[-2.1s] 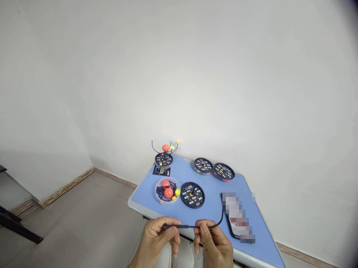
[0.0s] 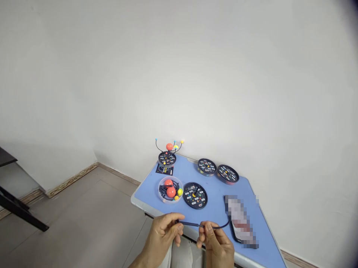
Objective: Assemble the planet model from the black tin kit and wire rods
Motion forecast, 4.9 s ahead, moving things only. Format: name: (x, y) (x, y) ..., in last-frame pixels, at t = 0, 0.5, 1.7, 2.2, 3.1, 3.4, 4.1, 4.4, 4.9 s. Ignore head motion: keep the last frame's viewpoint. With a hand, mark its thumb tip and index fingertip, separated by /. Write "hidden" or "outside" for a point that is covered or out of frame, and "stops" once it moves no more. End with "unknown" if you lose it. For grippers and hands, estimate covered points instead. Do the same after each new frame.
curved black rod: (218, 228) (217, 224) (230, 205) (229, 189) (225, 190) (218, 184) (215, 184) (215, 183) (211, 186)
short black connector rod: (187, 223) (190, 224) (202, 202) (199, 186) (199, 189) (199, 188) (199, 190) stops
left hand: (184, 222)/(185, 220) (188, 223)/(191, 228) (203, 202)/(204, 201) (194, 192)/(197, 187) (192, 191)/(198, 188) (192, 194)/(196, 191) (192, 198)/(195, 193) (185, 202)/(188, 200) (156, 196)/(161, 194)
right hand: (206, 223)/(203, 224) (206, 219)/(203, 222) (210, 204)/(202, 206) (209, 185)/(205, 190) (208, 191)/(201, 193) (206, 192)/(200, 194) (207, 193)/(199, 194) (209, 188)/(202, 187) (176, 184)/(173, 188)

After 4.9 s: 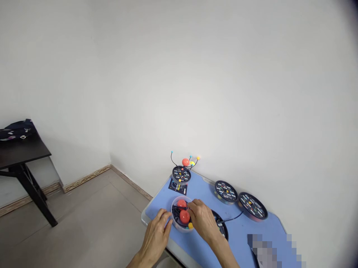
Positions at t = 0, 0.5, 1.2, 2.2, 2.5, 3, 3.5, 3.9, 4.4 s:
curved black rod: hidden hidden hidden (178, 200) (173, 196) (171, 195) (175, 194) (180, 199) (177, 198)
left hand: (170, 218)/(175, 216) (170, 217)/(175, 215) (166, 211)/(177, 213) (176, 202)/(178, 210) (175, 198)/(176, 201) (176, 197)/(174, 196) (181, 198)/(180, 205) (186, 203)/(184, 211) (183, 201)/(182, 209)
right hand: (192, 207)/(188, 212) (191, 206)/(187, 210) (190, 209)/(184, 215) (198, 203)/(193, 207) (197, 207)/(193, 213) (192, 211)/(188, 213) (197, 207)/(193, 210) (194, 213)/(192, 215) (198, 217)/(196, 215)

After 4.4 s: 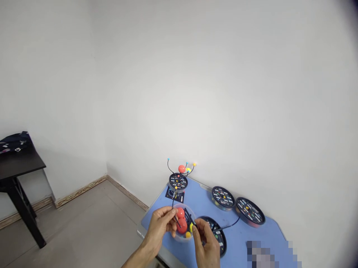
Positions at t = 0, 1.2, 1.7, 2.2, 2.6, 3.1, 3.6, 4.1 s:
curved black rod: (173, 205) (176, 207) (175, 203) (174, 204) (176, 205) (175, 205) (179, 217) (178, 214)
short black connector rod: (191, 218) (186, 222) (192, 227) (197, 233) (202, 237) (200, 231) stops
left hand: (178, 207)/(178, 217) (181, 210)/(180, 218) (179, 206)/(176, 214) (179, 205)/(175, 215) (181, 206)/(179, 210) (179, 207)/(179, 207) (185, 207)/(180, 217) (182, 207)/(180, 217)

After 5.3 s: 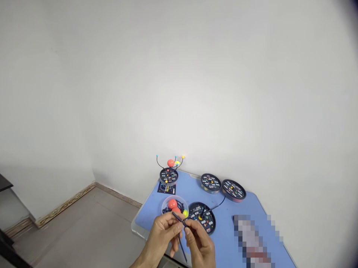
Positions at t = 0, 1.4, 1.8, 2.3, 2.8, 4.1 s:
curved black rod: (181, 244) (222, 234) (220, 233) (217, 237) (204, 243) (217, 250)
short black connector rod: (180, 220) (185, 246) (183, 243) (180, 246) (187, 251) (176, 242)
left hand: (185, 219)/(185, 221) (185, 241)/(192, 240) (182, 238)/(188, 243) (181, 244)/(183, 245) (193, 254)/(195, 261) (177, 236)/(179, 239)
right hand: (186, 226)/(183, 223) (206, 241)/(202, 246) (204, 240)/(203, 246) (203, 240)/(202, 246) (198, 244)/(199, 256) (202, 247)/(200, 245)

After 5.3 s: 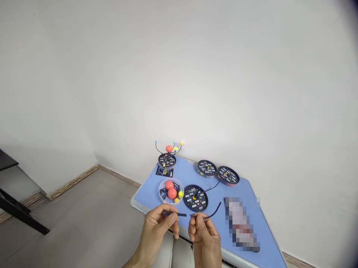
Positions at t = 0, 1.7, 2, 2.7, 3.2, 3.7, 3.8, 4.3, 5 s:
curved black rod: (209, 217) hidden hidden (221, 227) (218, 227) (218, 231) (218, 231) (215, 227) (220, 228)
short black connector rod: (175, 214) (180, 221) (181, 220) (185, 221) (185, 220) (184, 222) (184, 222) (189, 223) (191, 224)
left hand: (178, 211)/(178, 214) (181, 217)/(181, 222) (182, 217)/(182, 220) (188, 218)/(187, 221) (188, 219)/(188, 221) (188, 219)/(187, 224) (188, 219)/(187, 225) (194, 220)/(191, 224) (192, 221)/(192, 222)

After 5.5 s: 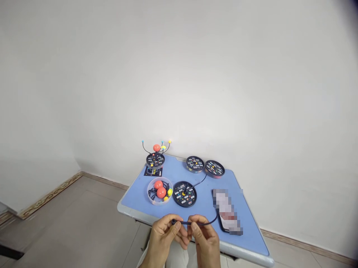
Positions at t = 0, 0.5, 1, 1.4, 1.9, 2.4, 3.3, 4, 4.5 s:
curved black rod: (207, 223) (208, 226) (209, 203) (205, 200) (201, 206) (201, 210) (198, 211) (196, 212) (196, 214)
short black connector rod: (182, 223) (185, 214) (190, 190) (191, 189) (190, 190) (191, 191) (189, 192) (188, 192) (188, 196)
left hand: (183, 221)/(184, 223) (188, 209)/(188, 211) (184, 187)/(183, 185) (187, 183)/(191, 182) (188, 185)/(191, 186) (187, 186)/(191, 187) (183, 190)/(189, 192) (190, 190)/(187, 189) (175, 178)/(179, 176)
right hand: (194, 221)/(191, 222) (192, 218)/(192, 218) (196, 193)/(196, 193) (194, 192)/(193, 193) (192, 195)/(189, 193) (192, 197)/(187, 196) (193, 199)/(188, 196) (192, 198)/(187, 198) (199, 186)/(198, 189)

